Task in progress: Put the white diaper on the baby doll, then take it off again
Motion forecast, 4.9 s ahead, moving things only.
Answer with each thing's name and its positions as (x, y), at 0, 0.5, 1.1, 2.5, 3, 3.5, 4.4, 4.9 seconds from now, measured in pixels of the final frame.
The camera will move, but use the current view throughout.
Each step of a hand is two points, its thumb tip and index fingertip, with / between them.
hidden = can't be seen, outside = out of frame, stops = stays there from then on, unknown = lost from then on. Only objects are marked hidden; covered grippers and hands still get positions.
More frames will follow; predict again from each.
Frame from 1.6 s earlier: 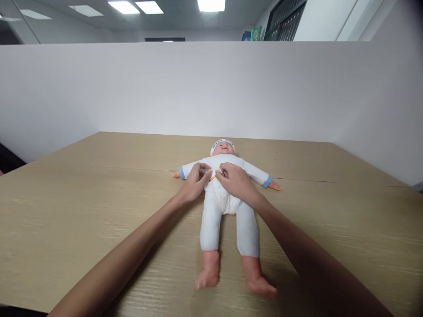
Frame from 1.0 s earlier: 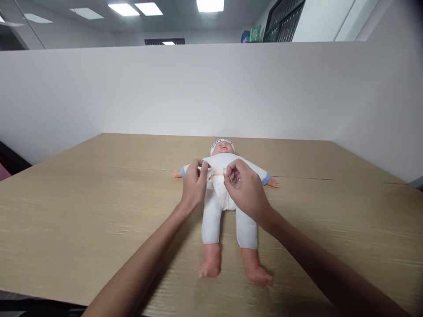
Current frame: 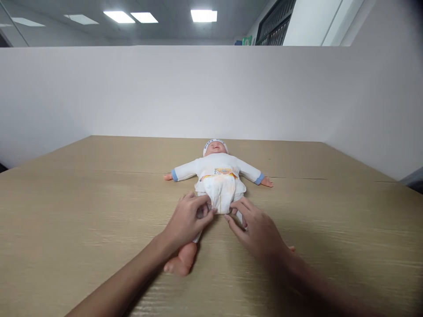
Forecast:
baby doll in white clothes: (217, 174) (217, 174) (219, 174) (219, 176) (220, 177) (218, 176) (274, 256) outside
white diaper: (220, 190) (220, 190) (221, 190) (221, 193) (220, 193) (220, 191) (301, 293) outside
left hand: (216, 211)/(208, 216) (215, 209)/(214, 210) (216, 206)/(208, 198) (214, 200)/(212, 200) (209, 204)/(208, 200) (190, 178)/(184, 168) (206, 274)/(191, 247) unknown
right hand: (229, 216)/(230, 216) (226, 219)/(225, 213) (231, 209)/(235, 205) (233, 203)/(236, 206) (238, 208)/(236, 205) (249, 175)/(254, 164) (282, 215)/(275, 209) outside

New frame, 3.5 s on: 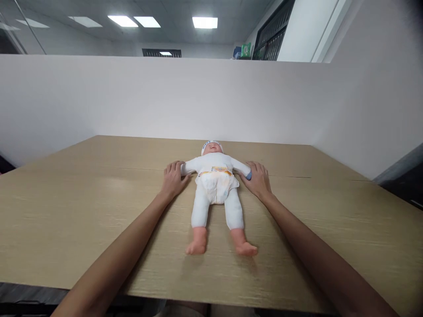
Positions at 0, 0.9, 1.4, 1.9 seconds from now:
baby doll in white clothes: (215, 173) (253, 227) outside outside
white diaper: (216, 186) (274, 258) outside outside
left hand: (190, 175)/(185, 165) (203, 240)/(192, 223) unknown
right hand: (242, 173)/(246, 164) (264, 202)/(260, 198) outside outside

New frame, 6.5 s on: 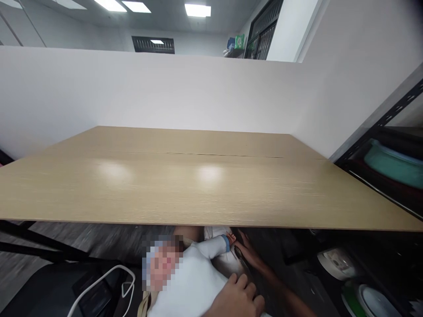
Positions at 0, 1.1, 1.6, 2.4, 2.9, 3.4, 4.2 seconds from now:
baby doll in white clothes: (195, 291) (195, 290) (185, 290) (224, 246) (222, 238) (214, 203) (208, 162)
white diaper: hidden (223, 250) (225, 235) hidden hidden hidden hidden
left hand: (261, 313)/(259, 313) (218, 258)/(222, 249) (225, 312)/(227, 290) (183, 236)/(181, 204) (168, 229)/(177, 209) (173, 193)/(174, 188) (183, 158)/(178, 151)

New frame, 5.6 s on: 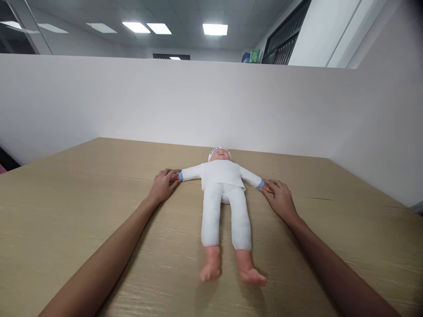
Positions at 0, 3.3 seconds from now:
baby doll in white clothes: (223, 182) (231, 196)
right hand: (262, 189)/(262, 180) outside/(212, 308)

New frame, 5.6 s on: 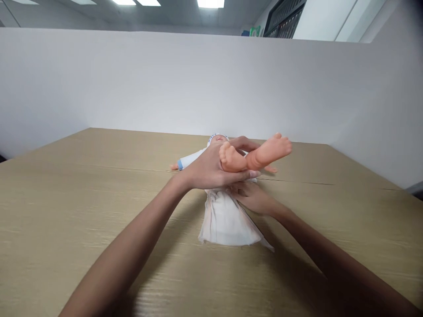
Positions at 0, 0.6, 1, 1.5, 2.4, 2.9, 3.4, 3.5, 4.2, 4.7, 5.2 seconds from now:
baby doll in white clothes: (215, 164) (227, 172) (223, 170) (222, 181) stops
white diaper: (228, 216) (228, 220) (228, 220) (228, 220) (229, 218) (227, 202) (221, 173) (221, 176) (224, 198) (224, 205) (225, 207)
left hand: (260, 177)/(263, 160) (230, 221)/(239, 198) (196, 233)/(218, 217) (195, 224)/(218, 217) (218, 240)/(217, 221) (217, 200)/(216, 202) (214, 152)/(211, 158) (213, 154)/(210, 159) (201, 169)/(198, 170) (250, 192)/(244, 183) (248, 194)/(245, 178)
right hand: (228, 185)/(229, 188) (258, 217)/(247, 198) (262, 225)/(251, 223) (263, 226)/(250, 224) (248, 249)/(240, 215) (253, 207)/(243, 207) (232, 155)/(227, 159) (231, 157)/(226, 160) (256, 187)/(256, 187) (256, 201)/(264, 202) (252, 182)/(258, 192)

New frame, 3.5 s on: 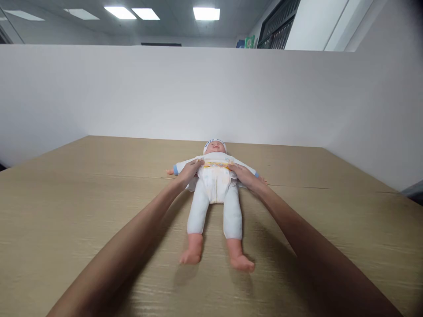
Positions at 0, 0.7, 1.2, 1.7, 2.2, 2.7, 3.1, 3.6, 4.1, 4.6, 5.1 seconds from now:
white diaper: (215, 182) (217, 205) (218, 211) (218, 214) (216, 216) (215, 208) (210, 210) (211, 212) (213, 213) (214, 211) (216, 209)
left hand: (207, 160)/(205, 165) (194, 175)/(192, 177) (243, 198)/(237, 189) (241, 201)/(239, 184) (240, 203)/(235, 181) (194, 198)/(199, 191) (181, 205)/(180, 204) (178, 192)/(167, 202) (202, 178)/(200, 191) (201, 184)/(198, 188) (213, 239)/(210, 245)
right hand: (225, 163)/(220, 166) (249, 193)/(251, 193) (251, 207)/(259, 207) (245, 188)/(251, 197) (235, 195)/(232, 191) (238, 211)/(230, 189) (213, 196)/(210, 192) (197, 194)/(205, 191) (198, 187)/(208, 194) (209, 184)/(212, 183) (222, 254)/(221, 250)

